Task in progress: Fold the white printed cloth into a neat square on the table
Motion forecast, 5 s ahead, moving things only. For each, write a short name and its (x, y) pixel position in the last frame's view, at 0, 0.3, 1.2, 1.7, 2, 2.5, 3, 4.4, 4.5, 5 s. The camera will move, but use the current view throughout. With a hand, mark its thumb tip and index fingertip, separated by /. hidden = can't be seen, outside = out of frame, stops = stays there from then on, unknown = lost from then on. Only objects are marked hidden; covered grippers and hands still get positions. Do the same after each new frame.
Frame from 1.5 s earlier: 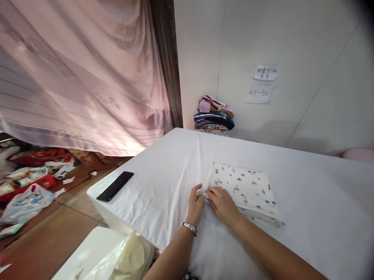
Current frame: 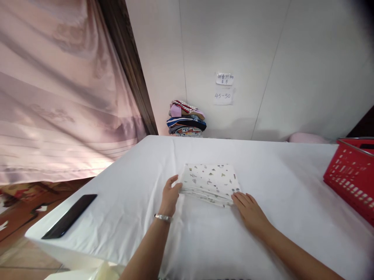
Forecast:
white printed cloth: (209, 184) (211, 183) (222, 196) (217, 208) (217, 206) (218, 202) stops
left hand: (181, 183)/(179, 177) (183, 178)/(181, 172) (174, 171)/(177, 168) (195, 177)/(191, 172) (193, 173)/(190, 172) (194, 175)/(192, 170) (200, 180)/(202, 175) (218, 173)/(218, 175) stops
right hand: (246, 208)/(231, 198) (228, 209)/(223, 192) (263, 189)/(260, 166) (234, 174)/(234, 170) (235, 175)/(236, 169) (240, 173)/(240, 170) (242, 176)/(240, 174) (240, 170)/(241, 172) stops

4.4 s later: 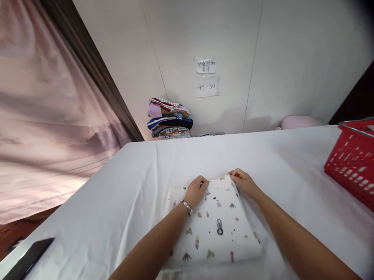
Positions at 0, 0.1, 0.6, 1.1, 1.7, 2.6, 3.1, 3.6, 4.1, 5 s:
left hand: (206, 184)/(207, 185) (206, 184)/(207, 185) (206, 183)/(206, 186) (206, 183)/(208, 183) (222, 198)/(223, 185) (213, 182)/(213, 183) (227, 183)/(226, 174) (230, 178)/(230, 172) (225, 178)/(227, 173) (223, 183)/(223, 177)

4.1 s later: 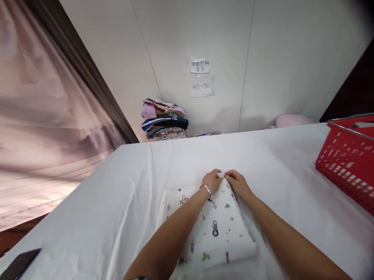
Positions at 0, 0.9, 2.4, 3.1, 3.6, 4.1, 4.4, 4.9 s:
white printed cloth: (207, 223) (209, 224) (205, 226) (210, 222) (208, 223) (203, 238) (200, 206) (204, 196)
left hand: (221, 178)/(222, 173) (219, 183)/(219, 178) (199, 206)/(198, 190) (189, 191)/(190, 189) (189, 190)/(191, 187) unknown
right hand: (226, 175)/(225, 176) (224, 181)/(224, 179) (206, 206)/(205, 188) (212, 189)/(208, 185) (214, 195)/(214, 187) (215, 208)/(213, 195) (220, 189)/(214, 175) (240, 212)/(227, 208)

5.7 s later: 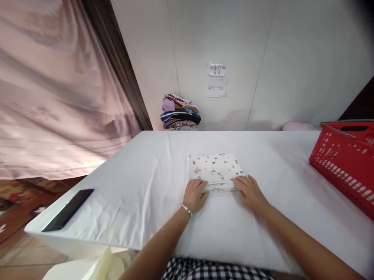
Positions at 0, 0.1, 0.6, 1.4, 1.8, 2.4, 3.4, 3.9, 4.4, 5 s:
left hand: (206, 192)/(209, 183) (209, 191)/(210, 184) (207, 189)/(209, 188) (192, 194)/(189, 188) (188, 194)/(189, 193) (191, 195)/(190, 197) (191, 194)/(187, 197) (190, 193)/(189, 197) (190, 193)/(187, 195) (189, 189)/(188, 193)
right hand: (243, 191)/(231, 183) (236, 189)/(227, 183) (228, 187)/(222, 186) stops

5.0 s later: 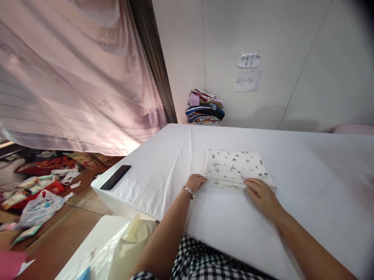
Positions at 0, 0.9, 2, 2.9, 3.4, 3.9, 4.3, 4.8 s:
right hand: (248, 189)/(243, 184) (210, 181)/(208, 179) (243, 186)/(238, 186) (271, 185)/(271, 177) (271, 183)/(268, 176) (276, 186)/(270, 181) (276, 188)/(271, 186) (274, 188)/(270, 182)

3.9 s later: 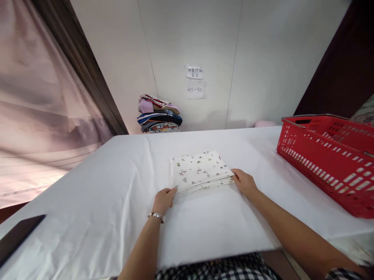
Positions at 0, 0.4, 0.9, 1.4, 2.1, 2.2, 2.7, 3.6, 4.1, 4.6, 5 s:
left hand: (176, 188)/(173, 199) (176, 189)/(173, 199) (176, 189)/(174, 199) (176, 189)/(174, 199) (176, 189)/(174, 199) (176, 189)/(173, 194) (190, 189)/(190, 187) (187, 190)/(191, 185) (190, 187)/(192, 186) (196, 187)/(195, 184) (191, 187)/(194, 186)
right hand: (234, 177)/(229, 173) (234, 178)/(231, 177) (233, 179)/(230, 175) (234, 179)/(228, 172) (223, 187)/(217, 177) stops

